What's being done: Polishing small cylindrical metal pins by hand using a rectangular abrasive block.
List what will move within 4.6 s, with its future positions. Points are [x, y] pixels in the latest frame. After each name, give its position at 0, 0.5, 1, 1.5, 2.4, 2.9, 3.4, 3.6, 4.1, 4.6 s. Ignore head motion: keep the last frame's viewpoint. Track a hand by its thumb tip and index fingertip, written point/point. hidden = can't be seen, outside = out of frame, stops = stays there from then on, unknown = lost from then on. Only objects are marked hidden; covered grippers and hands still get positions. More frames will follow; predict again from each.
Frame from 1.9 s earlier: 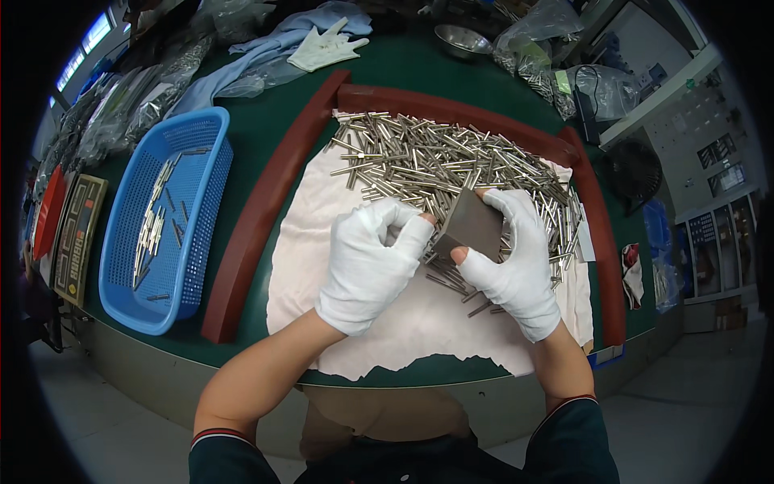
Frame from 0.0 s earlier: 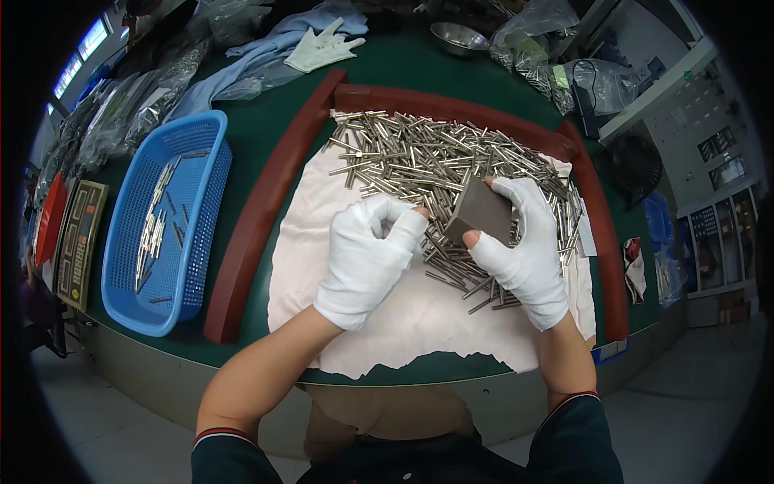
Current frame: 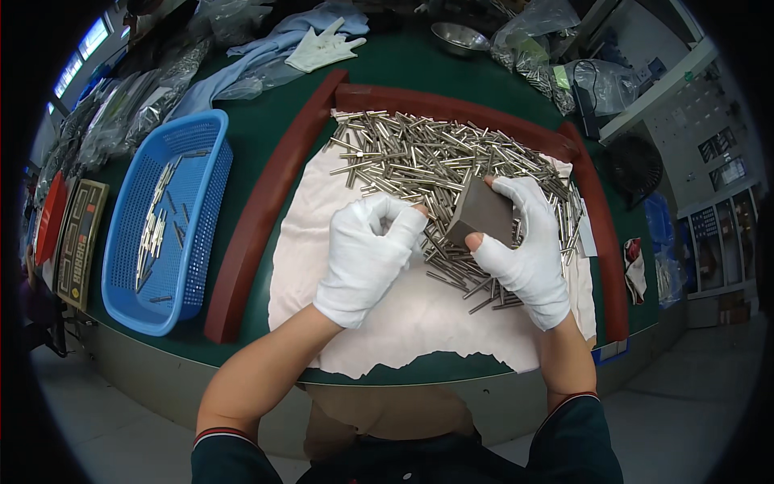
gray rectangular abrasive block: [481, 214] [463, 248] [463, 243] [467, 244] [465, 239] [465, 238] [466, 240] [478, 221] [467, 236] [495, 203]
left hand: [418, 211]/[413, 234] [427, 224]/[423, 239] [426, 225]/[421, 241] [425, 223]/[420, 240] [415, 213]/[414, 235] [425, 222]/[420, 244] [427, 223]/[422, 243] [428, 219]/[424, 235] [419, 213]/[416, 226] [398, 196]/[405, 205]
right hand: [458, 245]/[486, 189] [450, 277]/[464, 208] [448, 278]/[463, 210] [452, 270]/[471, 205] [449, 267]/[462, 211] [449, 263]/[462, 213] [451, 269]/[466, 210] [462, 249]/[480, 194] [451, 263]/[477, 196] [549, 192]/[483, 174]

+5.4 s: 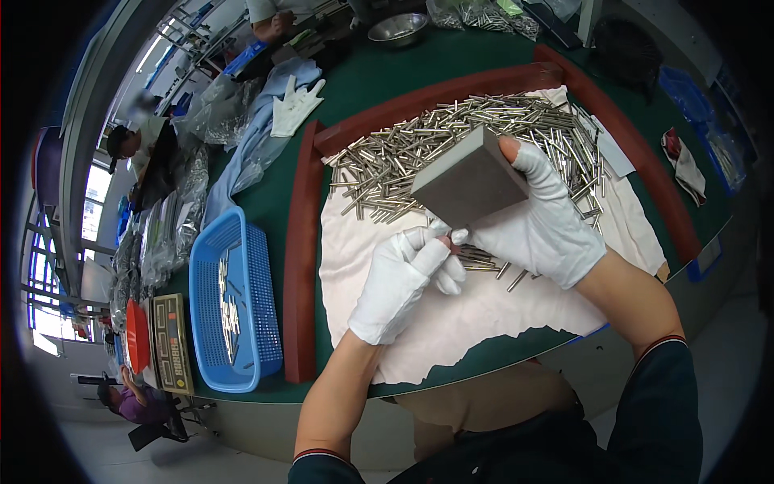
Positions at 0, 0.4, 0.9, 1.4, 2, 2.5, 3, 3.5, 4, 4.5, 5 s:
right hand: [504, 138]/[460, 149] [512, 131]/[468, 140] [507, 135]/[469, 144] [504, 134]/[468, 144] [504, 138]/[459, 151] [500, 143]/[466, 151] [502, 135]/[470, 144] [510, 133]/[471, 141] [519, 125]/[468, 128] [514, 138]/[470, 145] [518, 144]/[463, 149]

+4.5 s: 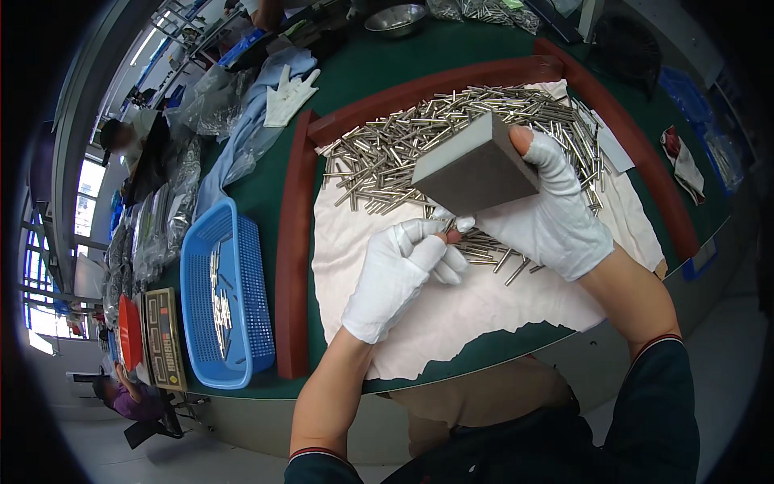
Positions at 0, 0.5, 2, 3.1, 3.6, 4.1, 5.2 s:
gray rectangular abrasive block: [475, 166] [477, 169] [486, 154] [447, 210] [465, 172] [450, 206] [449, 197]
small cylindrical metal pin: [450, 225] [445, 226] [448, 224] [429, 192] [425, 194] [429, 195] [428, 200]
left hand: [437, 236]/[456, 235] [437, 231]/[449, 227] [431, 233]/[445, 226] [424, 220]/[420, 213] [424, 219]/[424, 215] stops
right hand: [517, 128]/[471, 134] [522, 134]/[463, 139] [536, 116]/[475, 118] [440, 271]/[448, 160] [450, 219]/[468, 136] [441, 263]/[450, 161] [443, 251]/[453, 149]

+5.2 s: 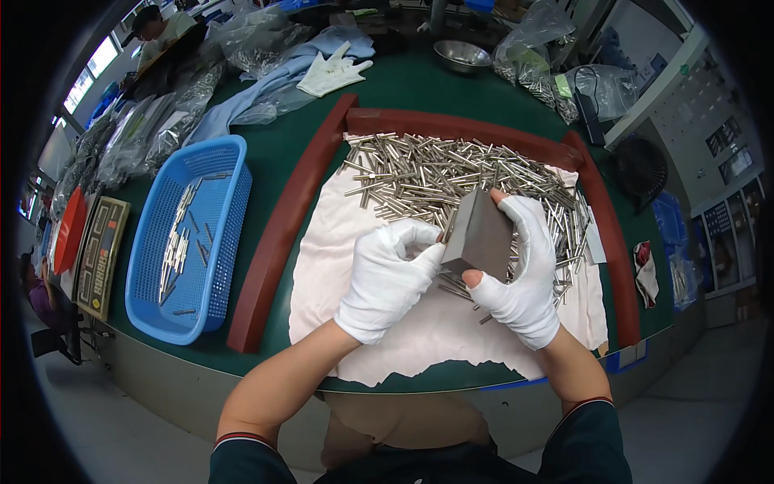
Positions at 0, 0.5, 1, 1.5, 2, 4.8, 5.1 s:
gray rectangular abrasive block: [478, 235] [482, 229] [482, 233] [483, 236] [480, 239] [546, 195] [540, 191]
small cylindrical metal pin: [449, 229] [452, 232] [452, 234] [452, 234] [452, 233] [378, 145] [233, 177]
left hand: [436, 246]/[438, 243] [436, 249]/[439, 246] [434, 252]/[436, 249] [437, 252]/[439, 249] [437, 254]/[440, 248] [390, 182]/[401, 169] [232, 164]/[238, 160]
right hand: [454, 277]/[497, 197] [454, 275]/[496, 195] [455, 279]/[496, 197] [456, 274]/[503, 196] [452, 282]/[499, 201] [576, 190]/[545, 170] [572, 185]/[540, 166]

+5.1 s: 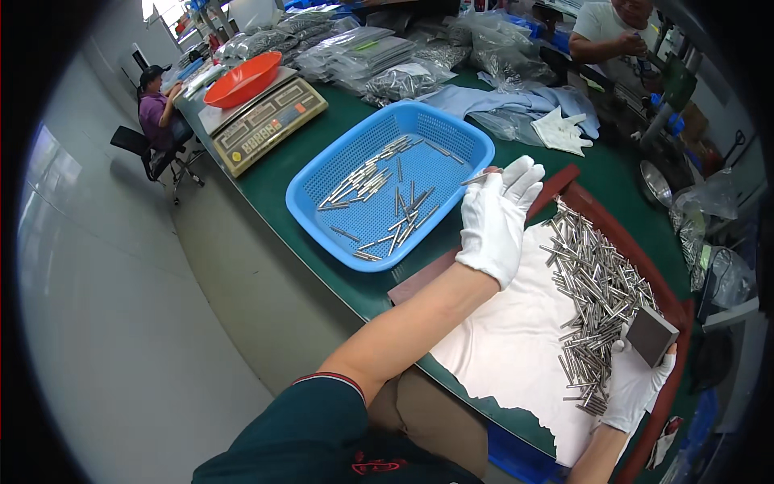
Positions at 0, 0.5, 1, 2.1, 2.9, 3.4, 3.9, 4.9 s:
gray rectangular abrasive block: [651, 335] [657, 340] [671, 338] [646, 338] [635, 344] [616, 343] [588, 340] [581, 338]
small cylindrical metal pin: hidden hidden hidden [561, 286] [537, 250] [557, 292] [562, 309] [568, 318]
left hand: [488, 168]/[493, 167] [557, 220]/[564, 214] [560, 298]/[564, 290] [558, 295]/[556, 297] [540, 267]/[534, 229] [551, 311]/[553, 268] [553, 328]/[563, 283] [547, 335]/[572, 297]
right hand: [671, 344]/[661, 318] [677, 352]/[664, 317] [688, 353]/[674, 317] [674, 349]/[648, 313] [661, 360]/[641, 328] [617, 364]/[624, 318] [555, 362]/[609, 317] [554, 360]/[597, 318]

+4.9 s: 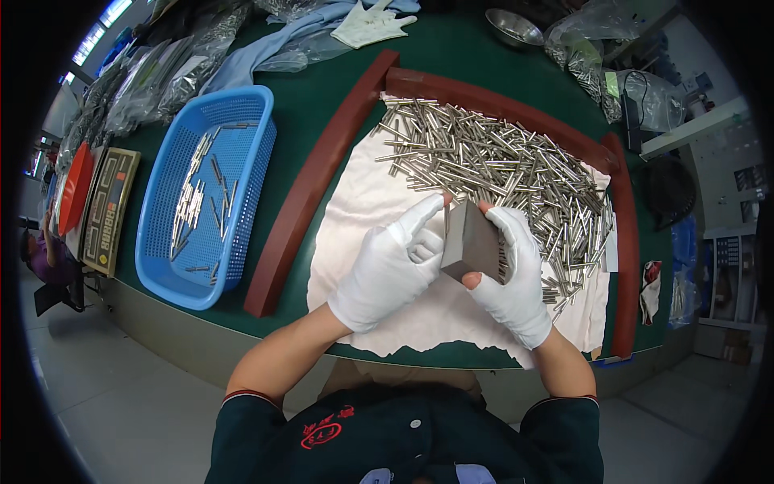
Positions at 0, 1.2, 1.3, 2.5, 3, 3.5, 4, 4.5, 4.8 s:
gray rectangular abrasive block: [472, 242] [484, 236] [486, 236] [489, 231] [479, 248] [480, 245] [482, 240] [497, 227] [478, 247]
left hand: [430, 253]/[441, 197] [438, 255]/[456, 206] [438, 255]/[456, 205] [440, 251]/[458, 208] [439, 250]/[456, 199] [437, 247]/[466, 216] [434, 248]/[464, 217] [445, 255]/[447, 197] [443, 250]/[451, 197]
right hand: [449, 281]/[483, 209] [454, 274]/[499, 206] [454, 275]/[499, 207] [460, 268]/[507, 204] [454, 288]/[487, 215] [454, 283]/[488, 214] [452, 275]/[497, 209] [467, 258]/[513, 202] [456, 282]/[491, 213]

